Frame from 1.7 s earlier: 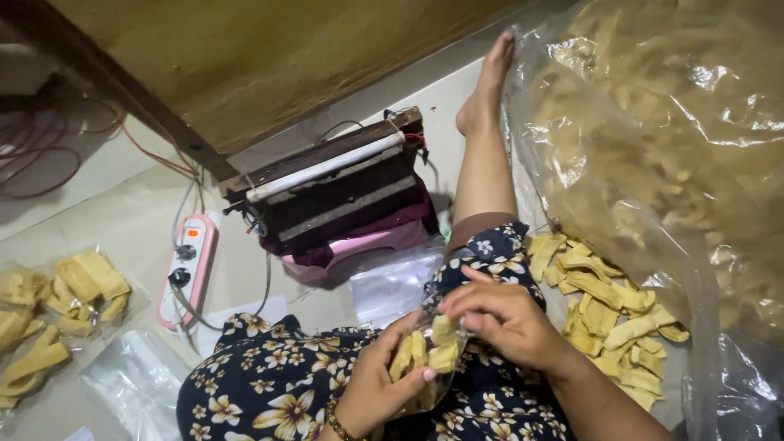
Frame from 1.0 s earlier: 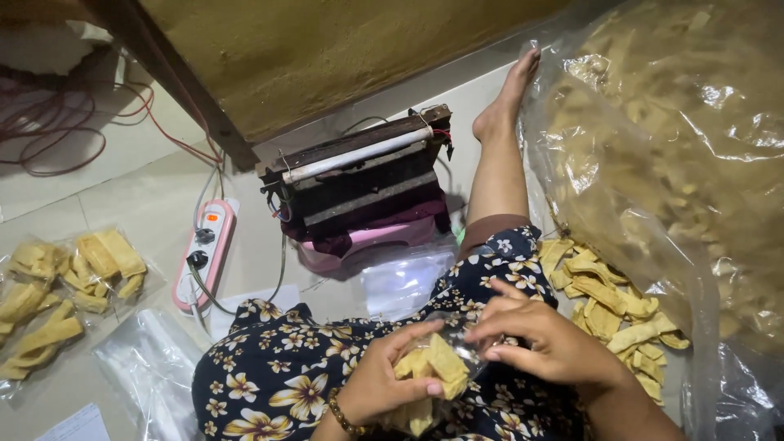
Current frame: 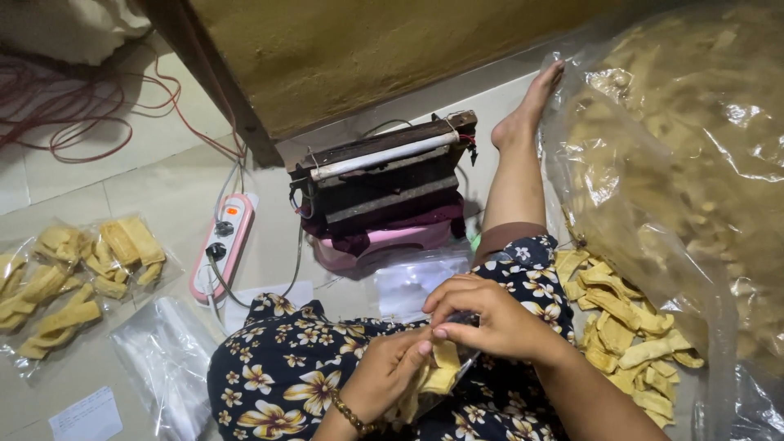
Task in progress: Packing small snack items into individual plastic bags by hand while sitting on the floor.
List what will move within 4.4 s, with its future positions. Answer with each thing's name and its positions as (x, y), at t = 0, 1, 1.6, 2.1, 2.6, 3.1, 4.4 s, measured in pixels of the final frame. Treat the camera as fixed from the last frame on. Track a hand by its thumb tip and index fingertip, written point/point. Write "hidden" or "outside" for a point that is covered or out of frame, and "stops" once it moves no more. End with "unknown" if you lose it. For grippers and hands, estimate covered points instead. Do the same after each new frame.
small clear bag of yellow snack strips: (439, 367) (366, 238) (364, 224) (362, 224) (364, 223) (365, 224) (423, 328)
left hand: (430, 344)/(442, 330) (309, 237)/(317, 241) (305, 219)/(311, 225) (305, 217)/(309, 225) (306, 217)/(310, 224) (308, 219)/(311, 229) (415, 315)/(425, 281)
right hand: (440, 335)/(442, 333) (428, 183)/(425, 186) (426, 173)/(420, 174) (428, 173)/(421, 174) (429, 171)/(422, 172) (427, 171)/(421, 174) (465, 299)/(456, 296)

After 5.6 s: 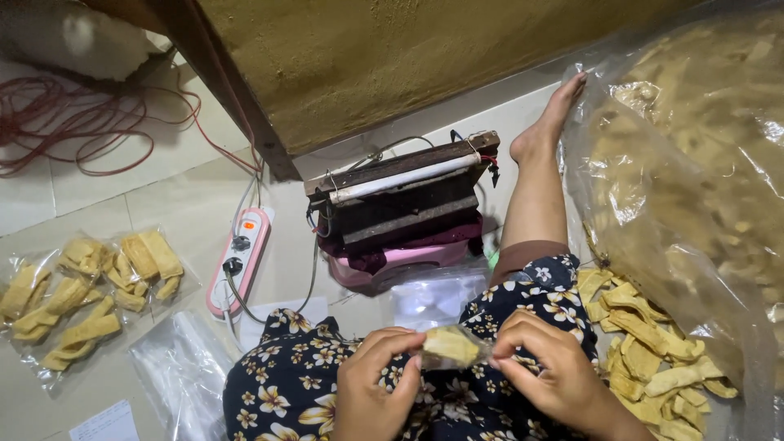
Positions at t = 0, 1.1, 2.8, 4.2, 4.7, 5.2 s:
small clear bag of yellow snack strips: (451, 348) (425, 255) hidden hidden hidden (125, 295)
small clear bag of yellow snack strips: hidden hidden hidden (499, 364) (510, 364) (510, 352)
handful of yellow snack strips: hidden hidden hidden (614, 288) (624, 285) (611, 342)
left hand: (418, 367)/(423, 340) (380, 208)/(380, 209) unknown
right hand: (497, 364)/(500, 361) (444, 191)/(443, 192) (581, 111)/(588, 117) (612, 320)/(605, 287) (620, 298)/(639, 272) (609, 344)/(599, 285)

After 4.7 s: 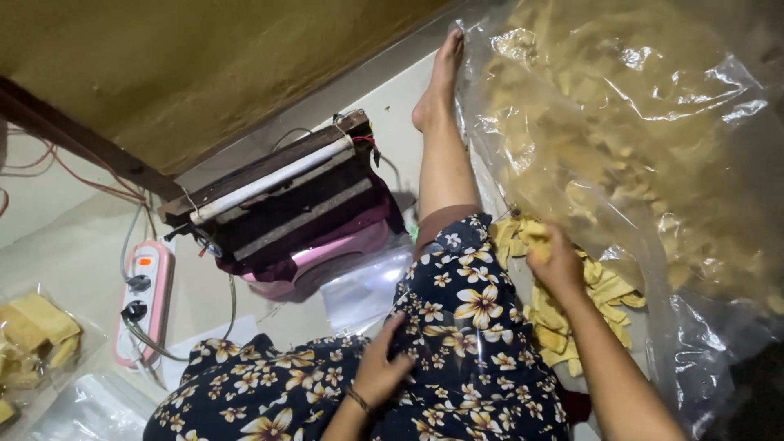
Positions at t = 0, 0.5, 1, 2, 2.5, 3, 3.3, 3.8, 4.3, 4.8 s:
small clear bag of yellow snack strips: (441, 349) (427, 342) (426, 379) (383, 379) (394, 390) (353, 400) (360, 395) (374, 378) (391, 383) (362, 381)
handful of yellow snack strips: (534, 243) (508, 313) (481, 352) (452, 314) (426, 348) (367, 397) (379, 376) (377, 387) hidden hidden
left hand: (407, 361)/(404, 315) (406, 337)/(408, 314) (376, 356)/(404, 326) (347, 363)/(356, 348) (370, 374)/(377, 371) (359, 399)/(370, 338) (362, 388)/(367, 326) (364, 389)/(377, 330) (404, 418)/(409, 366) (376, 390)/(377, 342)
right hand: (532, 256)/(545, 227) (504, 316)/(491, 256) (488, 356)/(449, 287) (446, 329)/(457, 253) (411, 376)/(419, 292) (367, 414)/(358, 378) (380, 395)/(366, 362) (387, 399)/(375, 364) (512, 259)/(507, 256) (550, 270)/(565, 255)

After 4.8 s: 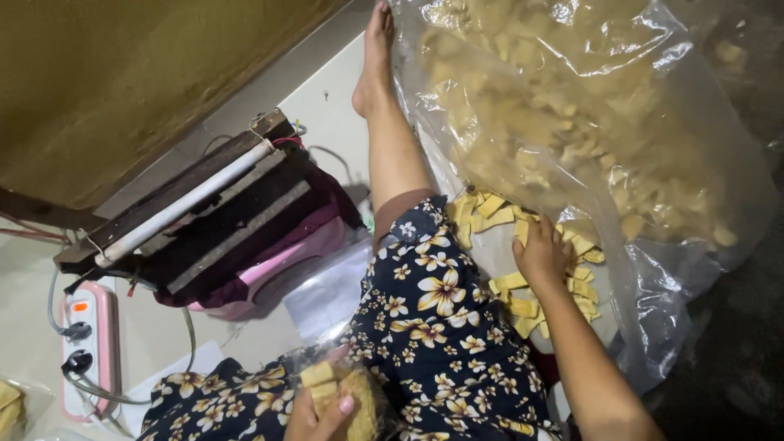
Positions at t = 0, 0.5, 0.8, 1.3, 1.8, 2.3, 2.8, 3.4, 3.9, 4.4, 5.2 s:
small clear bag of yellow snack strips: (337, 394) (328, 399) (320, 400) (318, 398) (375, 369) (382, 395) (382, 392) (382, 400) (361, 390) (330, 304) (301, 273)
small yellow snack piece: hidden hidden (499, 281) (501, 272) (466, 270) (376, 386) hidden hidden hidden hidden hidden
left hand: (352, 403)/(348, 351) (334, 406)/(331, 371) (326, 408)/(318, 366) (325, 408)/(316, 367) (361, 417)/(348, 345) outside/(388, 362) outside/(382, 377) outside/(332, 440) (299, 422)/(297, 412) (268, 338)/(266, 334) (202, 250)/(208, 248)
right hand: (516, 244)/(529, 227) (509, 289)/(494, 279) (513, 279)/(505, 277) (507, 255)/(496, 240) (461, 288)/(434, 250) (447, 389)/(374, 371) (449, 381)/(430, 363) (405, 397)/(392, 397) (399, 372)/(385, 376) (334, 291)/(324, 295) (282, 197)/(283, 197)

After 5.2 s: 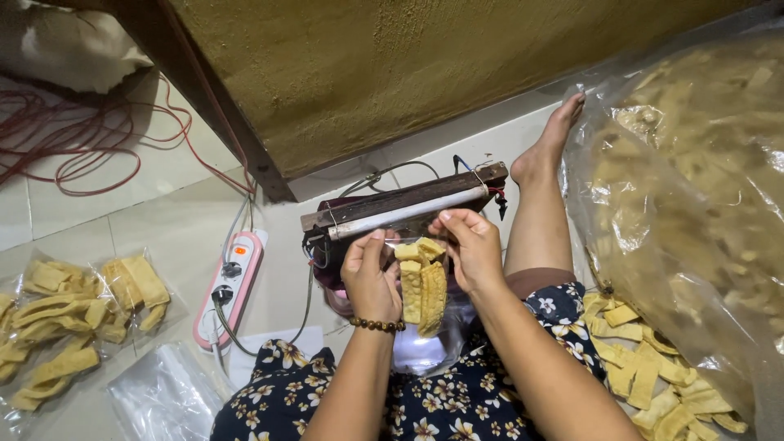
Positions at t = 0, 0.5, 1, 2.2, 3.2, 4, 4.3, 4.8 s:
small clear bag of yellow snack strips: (421, 282) (431, 368) (72, 301) hidden hidden hidden hidden hidden
small clear bag of yellow snack strips: hidden hidden hidden (416, 321) (453, 394) (472, 436) (448, 432) (454, 436)
handful of yellow snack strips: hidden hidden (595, 318) (579, 297) (564, 377) (507, 393) (490, 433) (491, 416)
left hand: (379, 232)/(381, 232) (415, 338)/(418, 330) (161, 351)/(98, 358) (382, 322)/(381, 316) (430, 377)/(451, 356) (453, 420)/(463, 395) (448, 425)/(452, 366) (450, 422)/(466, 377)
right hand: (445, 214)/(444, 213) (437, 328)/(432, 329) (598, 309)/(595, 292) (570, 315)/(588, 289) (568, 379)/(567, 304) (496, 411)/(522, 337) (458, 431)/(456, 408) (469, 402)/(463, 324)

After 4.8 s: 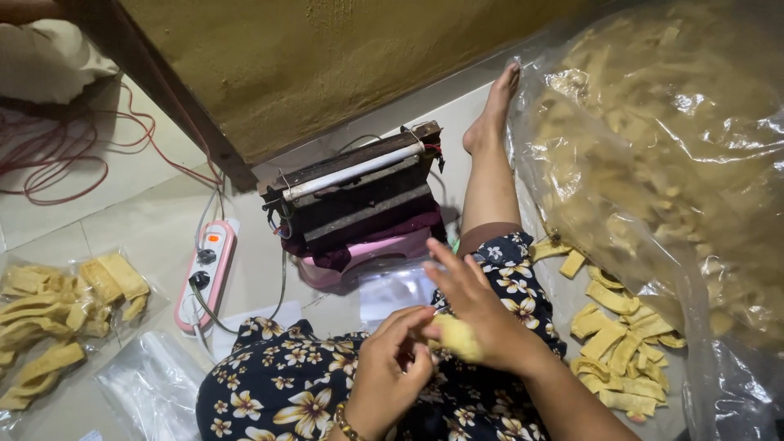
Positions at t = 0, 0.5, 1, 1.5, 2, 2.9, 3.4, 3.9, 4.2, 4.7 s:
small clear bag of yellow snack strips: (426, 361) (415, 355) (445, 344) (456, 394) (469, 381) (438, 373) (459, 365) (481, 356) (496, 356) (500, 384)
handful of yellow snack strips: (456, 337) (420, 357) (445, 338) hidden hidden hidden hidden hidden hidden hidden
left hand: (422, 350)/(433, 309) (422, 337)/(426, 293) (442, 383)/(440, 325) (448, 414)/(464, 378) (461, 386)/(482, 363) (439, 391)/(445, 349) unknown
right hand: (436, 329)/(424, 260) (440, 348)/(419, 320) (471, 311)/(468, 300) (470, 371)/(463, 366) (560, 293)/(542, 273) (585, 323)/(578, 309) (559, 300)/(568, 294) (622, 343)/(639, 340) (640, 338)/(638, 344) (514, 352)/(519, 349)

